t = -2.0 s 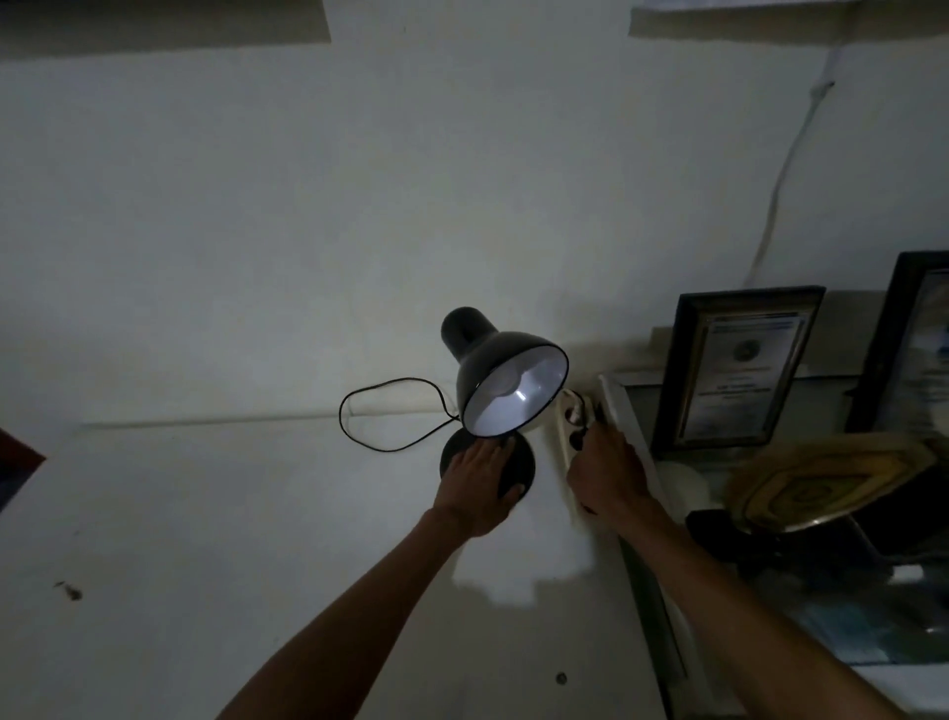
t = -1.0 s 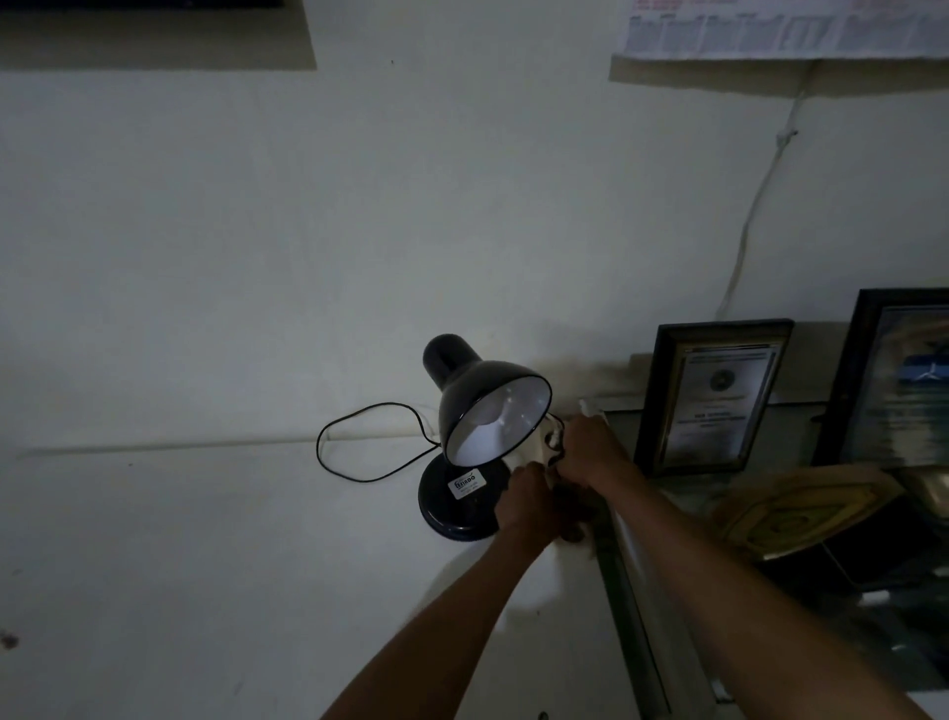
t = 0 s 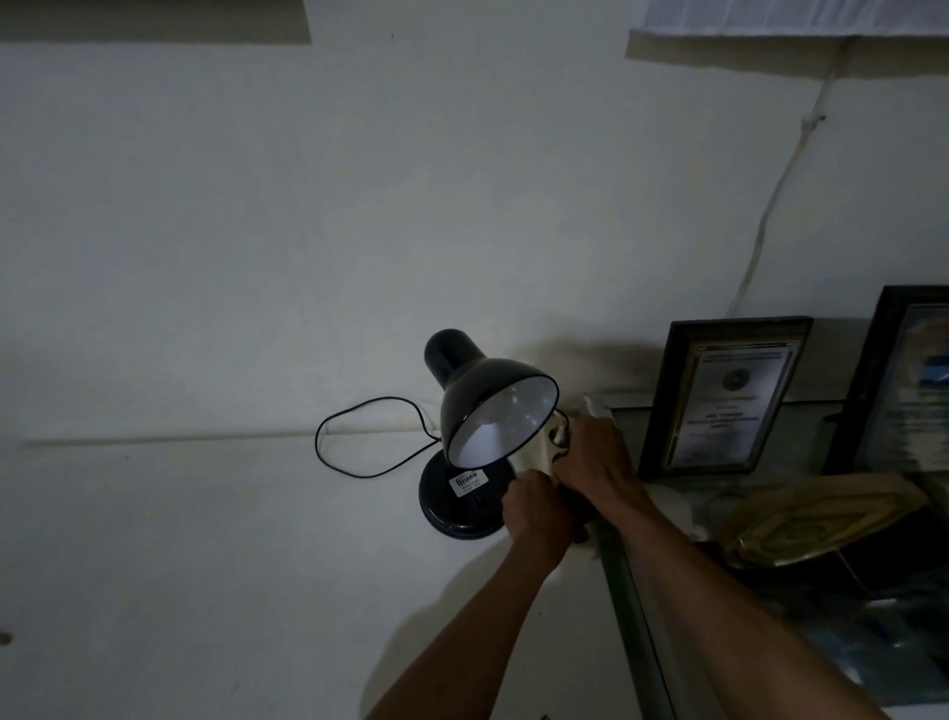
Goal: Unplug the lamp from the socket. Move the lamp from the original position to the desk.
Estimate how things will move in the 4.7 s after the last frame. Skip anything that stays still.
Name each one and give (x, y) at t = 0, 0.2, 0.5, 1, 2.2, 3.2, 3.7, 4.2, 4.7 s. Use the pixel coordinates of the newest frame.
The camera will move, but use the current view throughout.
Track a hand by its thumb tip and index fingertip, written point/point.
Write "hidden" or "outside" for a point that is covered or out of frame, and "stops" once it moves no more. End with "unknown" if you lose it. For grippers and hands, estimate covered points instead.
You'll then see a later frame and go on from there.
black gooseneck desk lamp: (482, 434) (482, 434) (482, 434) (482, 434) (482, 434) (488, 423) (482, 421) (481, 429) (461, 420)
black lamp plug with cord: (562, 463) (562, 463) (561, 463) (578, 415) (436, 519) (324, 484) (319, 468) (318, 451) (312, 459)
left hand: (575, 511)/(546, 498) (570, 516)/(547, 502) (571, 519)/(546, 503) (589, 515)/(549, 500) (444, 529)/(446, 511) (338, 489)/(338, 480) (333, 473)/(333, 462) (331, 458)/(334, 442) (326, 464)/(330, 453)
right hand: (561, 462)/(567, 443) (560, 462)/(565, 450) (560, 462)/(565, 449) (576, 430)/(586, 438) (519, 450)/(513, 442) (443, 489)/(471, 446) (438, 428)/(455, 420) (434, 453)/(434, 432) (412, 462)/(395, 437)

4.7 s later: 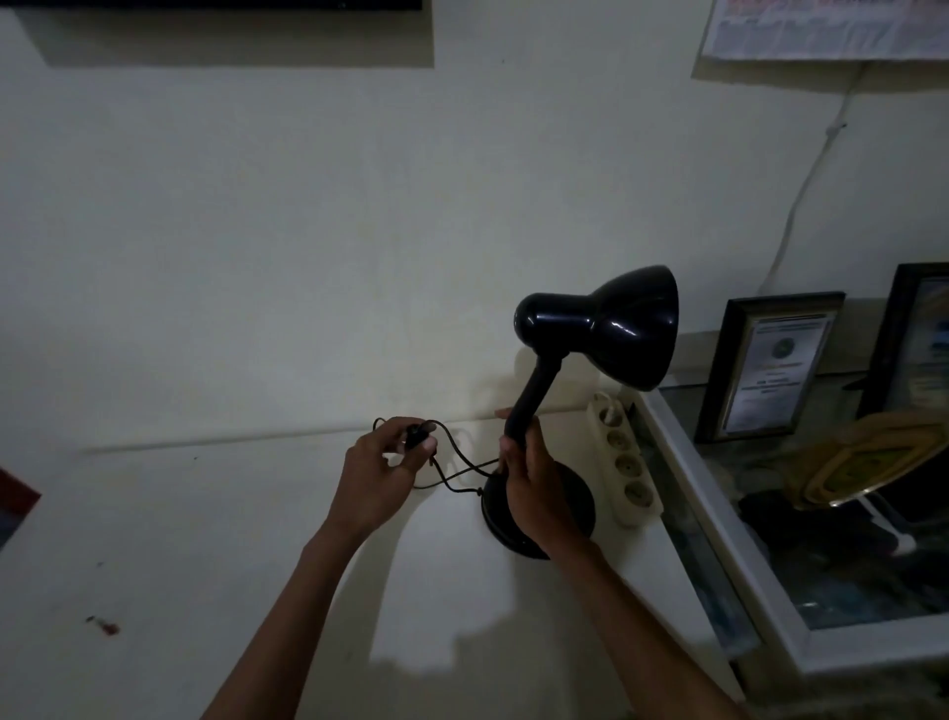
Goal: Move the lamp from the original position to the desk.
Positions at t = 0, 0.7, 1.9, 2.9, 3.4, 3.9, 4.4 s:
black gooseneck desk lamp: (560, 389) (426, 423) hidden hidden hidden hidden hidden
black lamp plug with cord: (417, 435) (230, 654) hidden hidden hidden hidden hidden
left hand: (430, 439)/(430, 431) (272, 635)/(260, 616) unknown
right hand: (506, 434)/(494, 410) (385, 532)/(363, 528) unknown

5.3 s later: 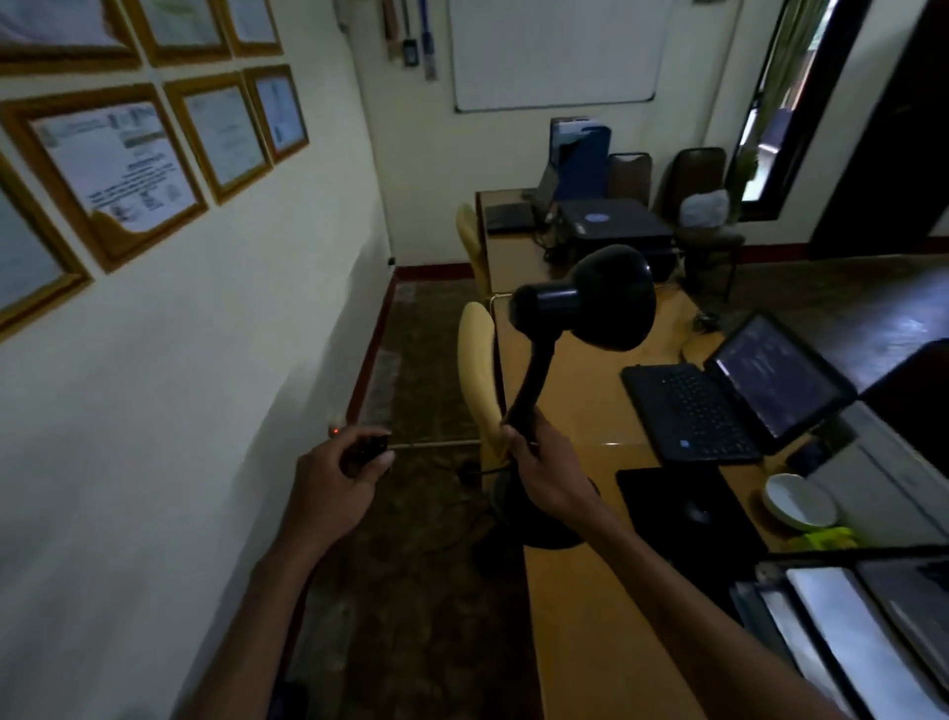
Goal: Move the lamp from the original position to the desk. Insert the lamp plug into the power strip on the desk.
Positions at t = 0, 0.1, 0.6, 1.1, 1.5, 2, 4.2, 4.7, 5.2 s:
black gooseneck desk lamp: (559, 379) (537, 367) (505, 300) (553, 216) (584, 200) (590, 188) (666, 287) stops
black lamp plug with cord: (366, 450) (351, 423) (331, 327) (395, 238) (436, 226) (491, 216) (627, 177) (613, 191) (604, 203)
left hand: (392, 458)/(393, 441) (375, 432)/(376, 415) (348, 336)/(349, 319) (402, 248)/(408, 234) (442, 235)/(448, 226) (490, 224)/(498, 216) (628, 178)/(635, 173) (614, 191)/(620, 188) (605, 207)/(610, 201)
right hand: (505, 425)/(500, 417) (489, 410)/(488, 400) (465, 334)/(458, 331) (512, 237)/(510, 236) (544, 203)/(552, 209) (556, 173)/(564, 183) (647, 286)/(655, 293) (639, 286)/(665, 301) (627, 306)/(662, 315)

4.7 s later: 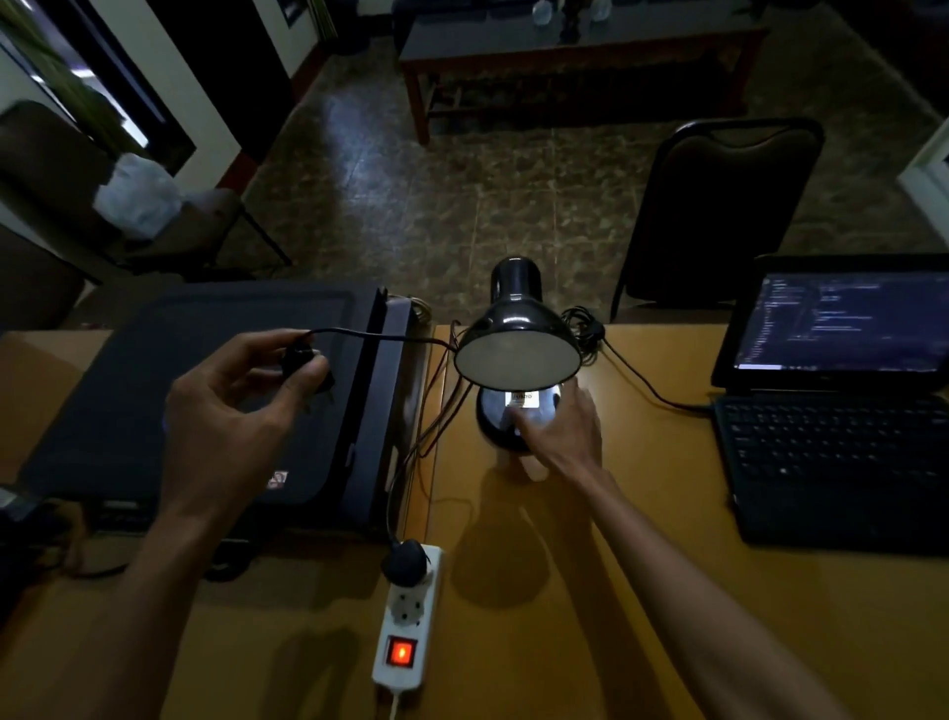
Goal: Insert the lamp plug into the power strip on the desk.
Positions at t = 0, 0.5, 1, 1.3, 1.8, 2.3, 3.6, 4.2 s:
black gooseneck desk lamp: (517, 359) (510, 354) (507, 331) (511, 325) stops
black lamp plug with cord: (304, 365) (369, 423) (317, 472) (305, 510) (318, 515) (327, 490) (379, 550) (472, 639)
left hand: (315, 366)/(307, 336) (381, 426)/(371, 399) (336, 470)/(323, 450) (328, 518)/(316, 488) (339, 529)/(328, 496) (348, 501)/(339, 471) (410, 550)/(392, 508) (442, 665)/(378, 621)
right hand: (507, 407)/(552, 376) (519, 445)/(564, 391) (514, 426)/(559, 377) (499, 422)/(539, 369) (510, 419)/(536, 367) (489, 416)/(519, 359) (438, 497)/(414, 470) (475, 617)/(475, 611)

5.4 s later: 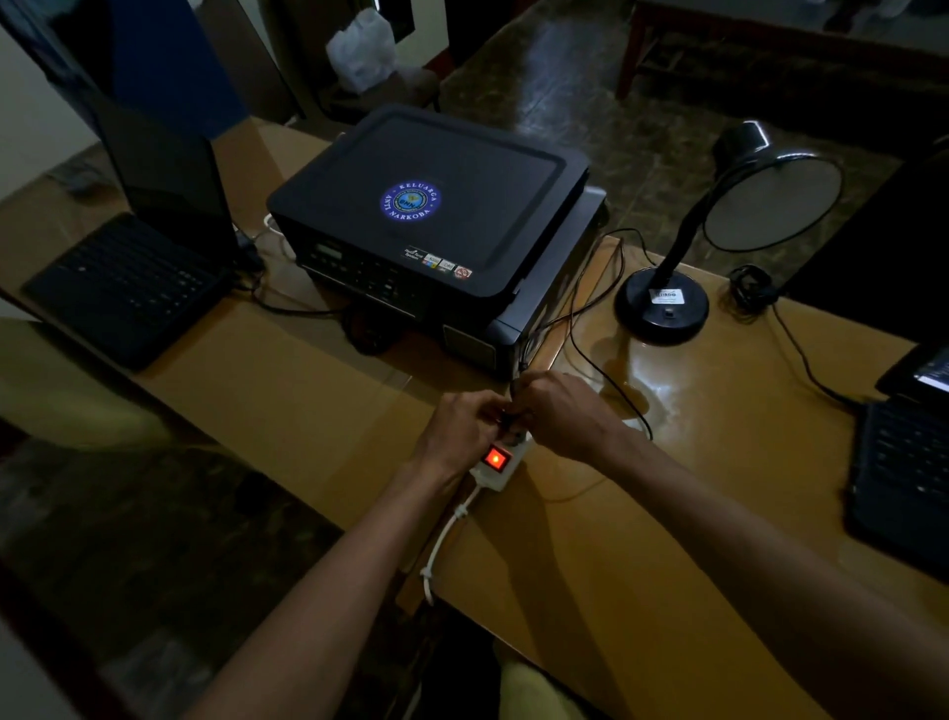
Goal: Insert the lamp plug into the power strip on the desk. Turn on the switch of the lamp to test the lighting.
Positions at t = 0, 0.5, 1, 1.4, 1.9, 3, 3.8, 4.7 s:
left hand: (510, 428)/(511, 405) (501, 426)/(495, 406) (514, 436)/(507, 413) (512, 430)/(512, 418) (514, 395)/(520, 387) (633, 351)/(646, 306) (632, 371)/(645, 312) (645, 361)/(653, 331)
right hand: (509, 415)/(505, 409) (552, 425)/(547, 418) (551, 425)/(547, 419) (555, 427)/(550, 420) (601, 394)/(596, 392) (660, 346)/(676, 304) (667, 360)/(675, 308) (665, 354)/(674, 306)

